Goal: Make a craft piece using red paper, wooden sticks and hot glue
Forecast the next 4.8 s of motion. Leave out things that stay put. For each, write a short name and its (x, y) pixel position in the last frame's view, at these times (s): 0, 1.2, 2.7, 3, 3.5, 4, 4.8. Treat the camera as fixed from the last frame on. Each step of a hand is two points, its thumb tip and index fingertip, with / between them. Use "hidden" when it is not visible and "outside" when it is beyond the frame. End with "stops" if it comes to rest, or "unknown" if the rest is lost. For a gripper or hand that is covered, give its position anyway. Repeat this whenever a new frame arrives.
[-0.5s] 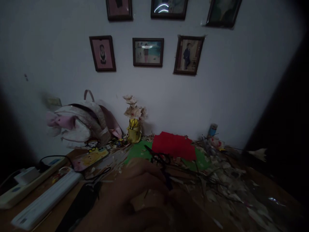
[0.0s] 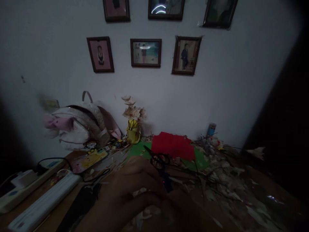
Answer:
left hand: (159, 198)/(165, 199) (161, 208)/(170, 218) (168, 205)/(175, 199) (165, 216)/(172, 210) (172, 213)/(179, 206) (170, 200)/(174, 196) (169, 190)/(169, 192)

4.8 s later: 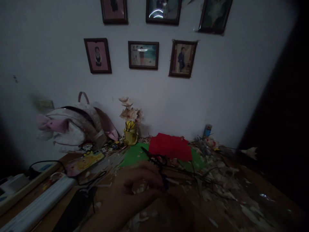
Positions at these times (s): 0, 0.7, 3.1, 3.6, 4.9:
left hand: (164, 191)/(165, 193) (162, 189)/(169, 191) (171, 187)/(158, 181) (172, 201)/(170, 175) (165, 186)/(164, 184)
right hand: (158, 189)/(157, 185) (163, 197)/(159, 192) (165, 196)/(163, 185) (165, 202)/(163, 190) (163, 203)/(156, 195)

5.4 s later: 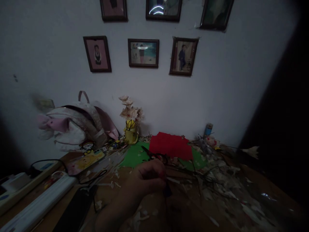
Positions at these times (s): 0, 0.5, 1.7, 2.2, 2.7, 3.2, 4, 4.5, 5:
thin stick with red paper tip: (165, 190) (166, 186) (170, 185) (172, 186) (171, 185) (169, 186) (168, 185) (167, 183) (167, 179)
left hand: (168, 183)/(163, 182) (168, 172)/(167, 174) (163, 167)/(171, 169) (168, 166)/(173, 171) unknown
right hand: (163, 201)/(156, 194) (160, 204)/(154, 196) (161, 203)/(155, 195) (162, 203)/(155, 196) (163, 202)/(156, 196) (164, 197)/(157, 190) (163, 197)/(156, 191) (164, 194)/(158, 190) (166, 192)/(160, 189)

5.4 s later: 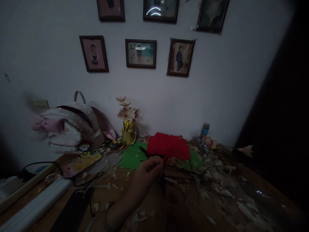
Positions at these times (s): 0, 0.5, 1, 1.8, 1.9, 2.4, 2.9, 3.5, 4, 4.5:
thin stick with red paper tip: (164, 180) (169, 180) (167, 181) (162, 187) (161, 192) (158, 191) (165, 189) (160, 180) (163, 180) (160, 183)
left hand: (165, 164)/(165, 169) (166, 170)/(167, 161) (168, 171)/(170, 165) (168, 169)/(165, 168) (169, 171)/(166, 167) (168, 172)/(166, 165) (169, 170)/(167, 168) (156, 152)/(153, 159) (166, 167)/(163, 162) (165, 167)/(163, 171)
right hand: (160, 198)/(163, 200) (165, 195)/(165, 197) (164, 191)/(160, 187) (164, 189)/(161, 183) (167, 184)/(165, 177) (166, 165)/(166, 164) (167, 164)/(165, 167) (170, 154)/(168, 155) (170, 154)/(167, 154) (165, 158)/(166, 161)

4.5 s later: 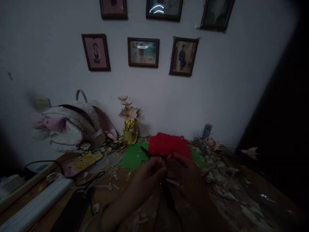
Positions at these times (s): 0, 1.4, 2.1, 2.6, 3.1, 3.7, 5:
thin stick with red paper tip: (163, 186) (166, 184) (165, 183) (164, 184) (160, 192) (163, 199) (163, 187)
left hand: (168, 168)/(166, 173) (166, 189)/(181, 177) (158, 181)/(171, 175) (160, 184)/(169, 183) (165, 187)/(167, 190) (168, 196)/(173, 197) (165, 185)/(170, 185)
right hand: (168, 159)/(168, 163) (173, 181)/(167, 179) (177, 176)/(177, 173) (177, 173)/(175, 169) (173, 175)/(173, 169) (175, 184)/(175, 182) (172, 176)/(173, 174)

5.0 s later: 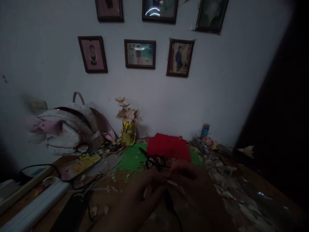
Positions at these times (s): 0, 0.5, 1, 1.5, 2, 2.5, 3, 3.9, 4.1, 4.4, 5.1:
thin stick with red paper tip: (160, 188) (160, 185) (161, 186) (161, 187) (163, 191) (164, 194) (164, 194) (165, 188) (166, 188) (163, 191) (161, 192)
left hand: (162, 186)/(167, 186) (161, 183)/(165, 184) (160, 184)/(164, 186) (161, 183)/(166, 183) (167, 187)/(169, 186) (174, 195)/(167, 199) (172, 191)/(166, 193) (165, 187)/(173, 187) (166, 187)/(174, 185) (165, 186)/(170, 184) (166, 181)/(170, 181)
right hand: (169, 176)/(169, 175) (168, 176)/(167, 171) (166, 175)/(166, 174) (166, 171)/(167, 178) (169, 177)/(168, 179) (168, 176)/(167, 176) (169, 172)/(167, 170) (177, 169)/(176, 175) (177, 168)/(175, 174) (176, 169)/(173, 168) (170, 168)/(170, 168)

